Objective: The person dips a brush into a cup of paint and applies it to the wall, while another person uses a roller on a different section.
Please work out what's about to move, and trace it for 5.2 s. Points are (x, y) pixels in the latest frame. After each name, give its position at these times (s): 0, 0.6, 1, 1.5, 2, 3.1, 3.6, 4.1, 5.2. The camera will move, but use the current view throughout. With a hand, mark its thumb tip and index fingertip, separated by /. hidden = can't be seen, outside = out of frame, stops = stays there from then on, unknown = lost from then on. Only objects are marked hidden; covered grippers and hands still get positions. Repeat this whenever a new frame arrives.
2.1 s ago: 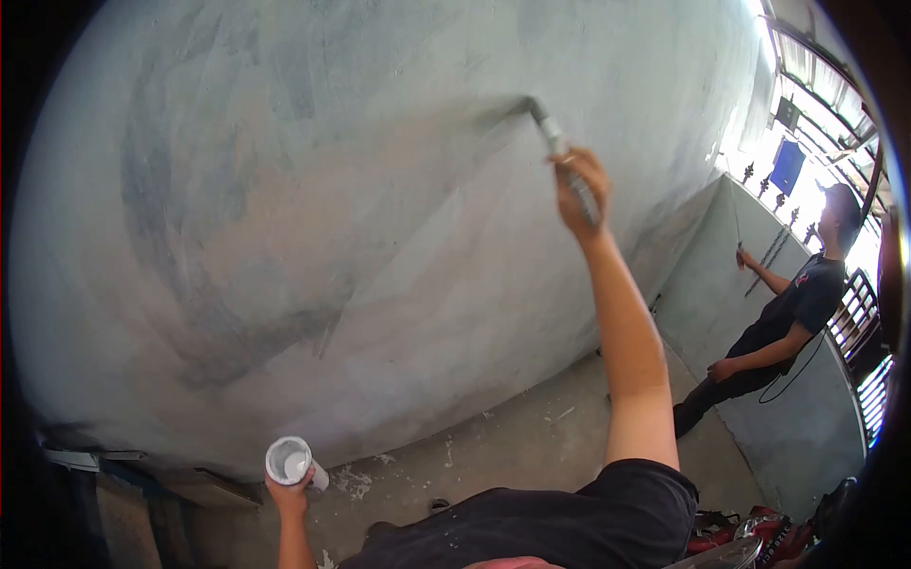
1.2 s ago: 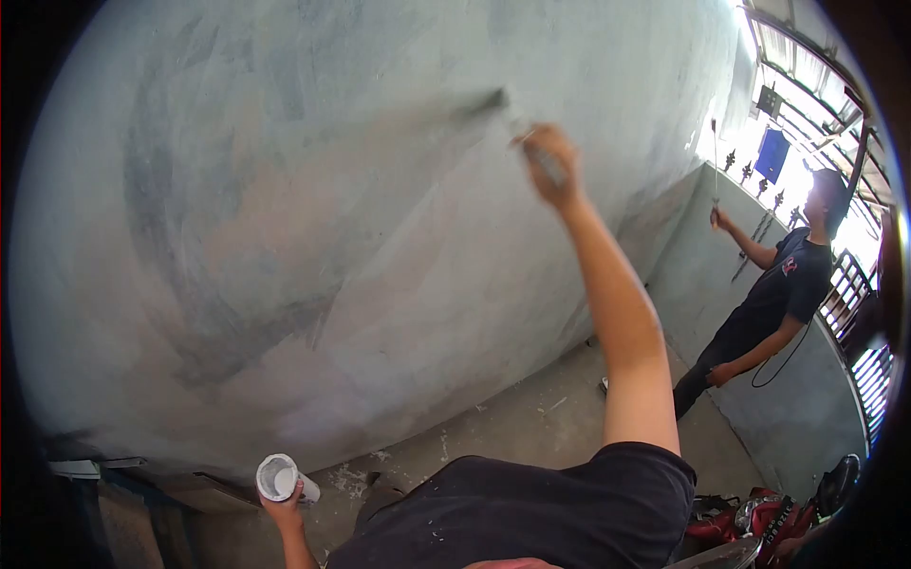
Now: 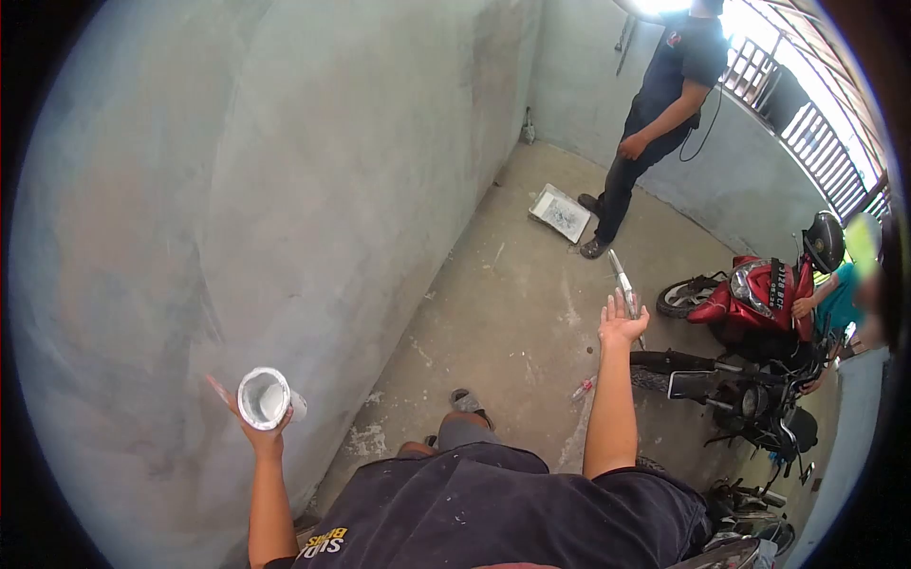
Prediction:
white plastic paint cup: (266, 398) (265, 396) (318, 397) (486, 365) (636, 338) (707, 363) (726, 427) (734, 478) (763, 512)
paintbrush with gray handle: (626, 289) (683, 343) (722, 374) (774, 402) (790, 435) (765, 478) (732, 497) (712, 543) outside
left hand: (292, 410)/(234, 383) (290, 411)/(247, 378) (349, 410)/(297, 369) (505, 379)/(444, 329) (643, 349)/(633, 297) (700, 386)/(718, 340) (717, 449)/(736, 416) (721, 495)/(741, 471) (752, 524)/(768, 504)
right hand: (646, 304)/(634, 289) (709, 378)/(689, 347) (738, 403)/(726, 376) (780, 436)/(775, 410) (790, 466)/(790, 441) (764, 488)/(765, 480) (731, 509)/(731, 499) (708, 558)/(712, 549) outside

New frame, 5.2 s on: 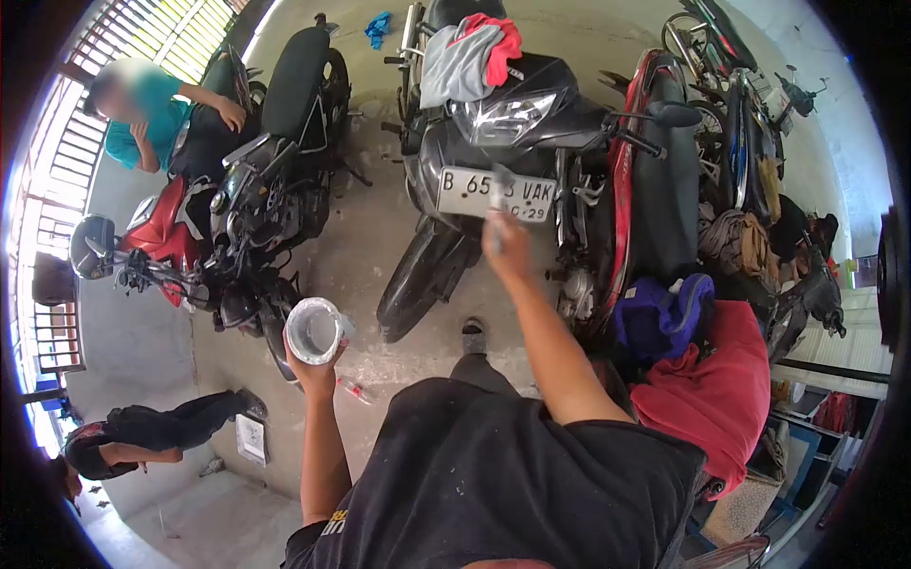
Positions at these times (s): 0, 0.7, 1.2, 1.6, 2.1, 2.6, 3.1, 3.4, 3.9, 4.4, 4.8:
white plastic paint cup: (316, 331) (276, 421) (296, 445) (277, 433) (294, 388) (281, 406) (268, 456) (282, 449) (322, 416) (294, 458) (307, 522)
paintbrush with gray handle: (498, 203) (597, 334) (384, 428) (480, 328) (431, 286) (335, 400) (321, 387) (337, 310) (343, 267) (315, 448) (359, 550)
left hand: (344, 340)/(304, 317) (298, 434)/(264, 409) (316, 455)/(286, 434) (301, 444)/(264, 420) (315, 395)/(282, 378) (301, 416)/(270, 397) (287, 465)/(261, 446) (302, 448)/(275, 437) (340, 413)/(310, 414) (310, 456)/(283, 458) (324, 523)/(296, 521)
right hand: (491, 224)/(490, 212) (589, 340)/(589, 334) (438, 435)/(401, 429) (517, 355)/(489, 325) (463, 290)/(450, 286) (338, 426)/(331, 419) (333, 382)/(331, 382) (365, 274)/(346, 299) (363, 228)/(349, 252) (323, 458)/(293, 429) (365, 556)/(338, 535)

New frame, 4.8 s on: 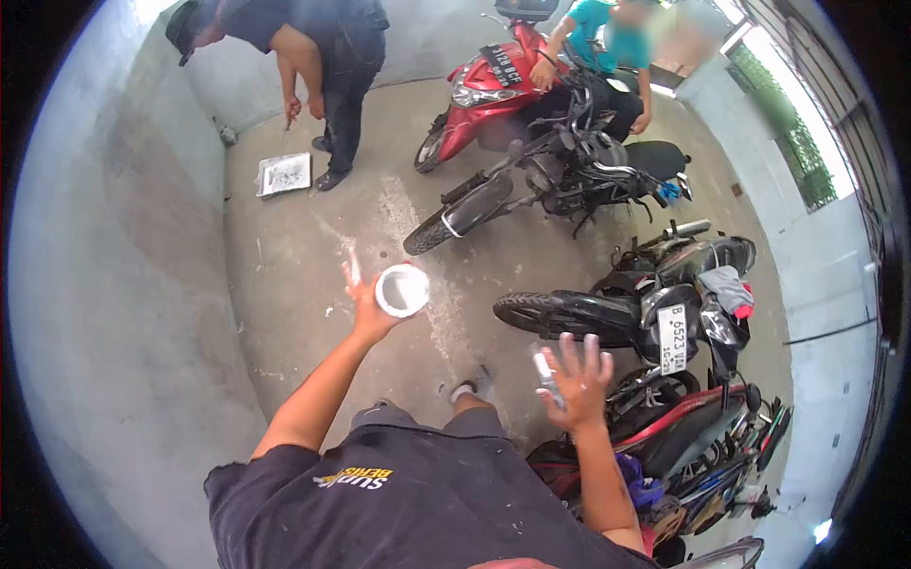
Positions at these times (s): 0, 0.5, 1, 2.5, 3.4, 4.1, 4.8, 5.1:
white plastic paint cup: (403, 290) (377, 357) (408, 361) (251, 427) (256, 367) (193, 360) (229, 462) (268, 483)
paintbrush with gray handle: (547, 376) (482, 321) (478, 269) (420, 332) (377, 420) (259, 439) (347, 364) (339, 414)
left hand: (417, 314)/(394, 275) (406, 382)/(368, 335) (442, 378)/(387, 346) (290, 435)/(205, 403) (280, 374)/(240, 355) (213, 373)/(179, 338) (261, 469)/(205, 441) (296, 483)/(235, 467)
right hand: (541, 384)/(551, 347) (538, 279)/(492, 271) (528, 221)/(489, 220) (490, 281)/(452, 261) (357, 401)/(317, 374) (259, 423)/(255, 379) (382, 299)/(346, 291) (324, 395)/(305, 353)

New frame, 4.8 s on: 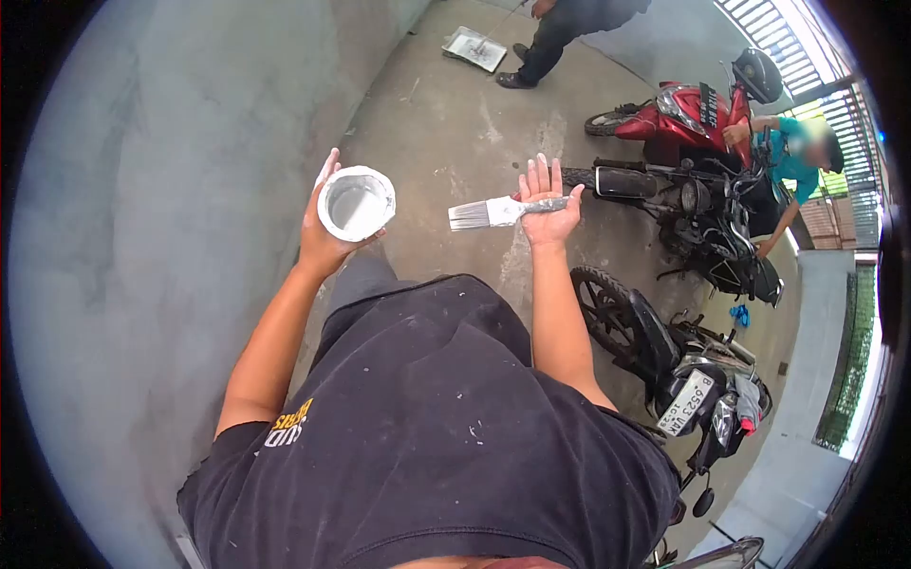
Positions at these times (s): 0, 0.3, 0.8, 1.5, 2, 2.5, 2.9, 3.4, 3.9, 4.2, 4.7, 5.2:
white plastic paint cup: (356, 203) (367, 253) (328, 208) (289, 235) (321, 210) (325, 157) (269, 156) (246, 218) (323, 175) (376, 123) (381, 103) (346, 102)
paintbrush with gray handle: (508, 211) (520, 233) (439, 350) (374, 298) (500, 187) (466, 159) (333, 215) (251, 227) (414, 96) (411, 63) (418, 49) (426, 40)
left hand: (386, 232)/(348, 169) (395, 272)/(346, 216) (350, 226)/(317, 187) (304, 268)/(289, 207) (343, 244)/(320, 184) (356, 173)/(319, 135) (287, 174)/(260, 137) (260, 248)/(247, 192) (347, 197)/(316, 154) (402, 139)/(369, 103) (405, 112)/(369, 84) (380, 103)/(325, 87)
right hand: (585, 185)/(554, 159) (538, 207)/(535, 168) (419, 343)/(420, 284) (430, 233)/(385, 195) (567, 143)/(537, 117) (442, 141)/(415, 96) (309, 262)/(257, 234) (277, 175)/(243, 135) (453, 49)/(442, 23) (431, 25)/outside (425, 37)/(423, 42) (447, 24)/(439, 25)

